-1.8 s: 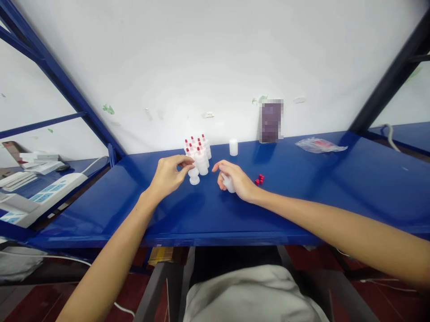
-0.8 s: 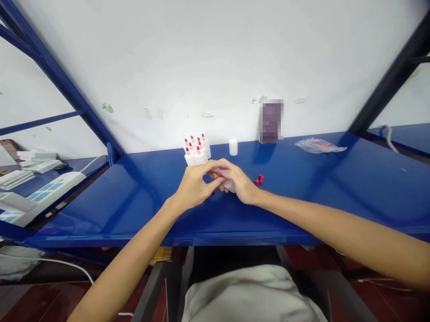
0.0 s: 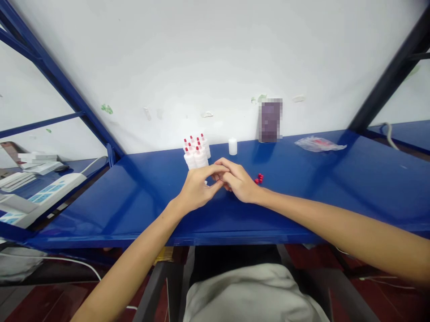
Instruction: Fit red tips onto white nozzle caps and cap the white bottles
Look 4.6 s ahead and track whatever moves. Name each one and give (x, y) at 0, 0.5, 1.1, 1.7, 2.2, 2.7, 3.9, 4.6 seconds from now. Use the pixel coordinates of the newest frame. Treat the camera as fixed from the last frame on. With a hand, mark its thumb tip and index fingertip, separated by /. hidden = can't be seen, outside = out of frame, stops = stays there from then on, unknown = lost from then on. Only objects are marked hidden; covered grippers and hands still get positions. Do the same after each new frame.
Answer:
white nozzle cap with red tip: hidden (205, 189) (204, 178) (191, 172) hidden hidden hidden hidden
white nozzle cap with red tip: hidden (192, 165) (193, 177) (192, 179) hidden hidden hidden hidden
bunch of white nozzle caps: (227, 185) (223, 181) hidden hidden (232, 182) (229, 189) (230, 126) hidden
stack of white nozzle caps: (232, 146) (232, 146) (232, 146) (232, 146) (232, 146) (232, 146) (232, 146) (247, 150)
left hand: (223, 179)/(228, 173) (188, 162)/(186, 161) (191, 172)/(197, 168) (178, 161)/(178, 157) (218, 174)/(221, 170) (226, 186)/(227, 173) (192, 163)/(193, 161) (252, 182)/(236, 191)
right hand: (222, 175)/(215, 175) (209, 185)/(218, 187) (215, 178)/(213, 179) (193, 167)/(187, 167) (219, 160)/(209, 155) (223, 182)/(211, 163) (229, 129)/(225, 117) (243, 139)/(241, 143)

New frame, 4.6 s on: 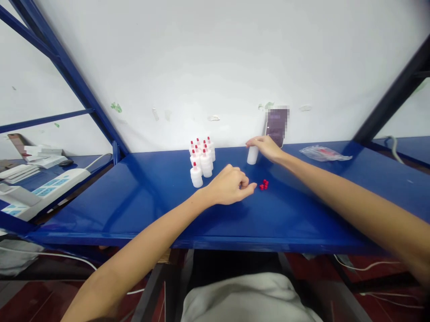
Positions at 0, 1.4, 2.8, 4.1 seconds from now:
stack of white nozzle caps: (253, 155) (270, 154) (273, 168) (269, 162)
left hand: (257, 187)/(240, 195) (262, 189)/(266, 186) (262, 171)/(264, 172) (245, 181)/(238, 190)
right hand: (248, 144)/(246, 148) (261, 157)/(260, 161) (252, 169)/(264, 178) (258, 150)/(264, 164)

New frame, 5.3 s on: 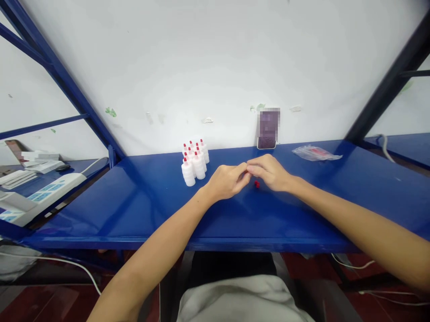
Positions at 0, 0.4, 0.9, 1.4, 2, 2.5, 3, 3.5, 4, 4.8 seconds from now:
stack of white nozzle caps: hidden hidden (257, 166) hidden hidden hidden (263, 168) (267, 171) hidden hidden
white nozzle cap with red tip: hidden hidden hidden hidden (215, 188) (197, 182) stops
left hand: (250, 174)/(247, 178) (251, 177)/(247, 184) (198, 185)/(186, 196) (220, 198)/(221, 197) (210, 188)/(209, 188) (196, 179)/(195, 174) (258, 187)/(267, 183) (255, 174)/(259, 174) (255, 174)/(260, 175) (193, 174)/(194, 177)
right hand: (245, 166)/(258, 177) (245, 172)/(255, 180) (238, 171)/(252, 171) (211, 193)/(227, 202) (211, 188)/(214, 190) (257, 164)/(262, 168) (258, 159)/(256, 168) (260, 161)/(258, 174) (254, 171)/(253, 175) (245, 171)/(250, 176)

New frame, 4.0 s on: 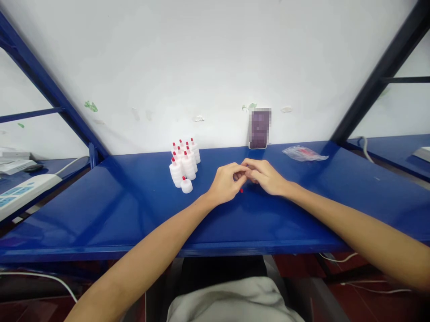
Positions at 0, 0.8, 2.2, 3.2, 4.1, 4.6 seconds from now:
white nozzle cap with red tip: hidden hidden (214, 163) (183, 176) stops
white nozzle cap: hidden (253, 171) (256, 178) (217, 196) stops
small red tip: (241, 191) (241, 191) (241, 191) hidden (237, 188) (217, 190)
left hand: (246, 175)/(252, 175) (182, 175)/(183, 178) (212, 160)/(211, 159) (215, 206)/(214, 201) (220, 218)/(225, 204) (220, 217)/(226, 203)
right hand: (246, 172)/(244, 176) (237, 172)/(242, 177) (245, 164)/(242, 163) (218, 199)/(204, 189) (238, 190)/(236, 191) (221, 191)/(220, 192)

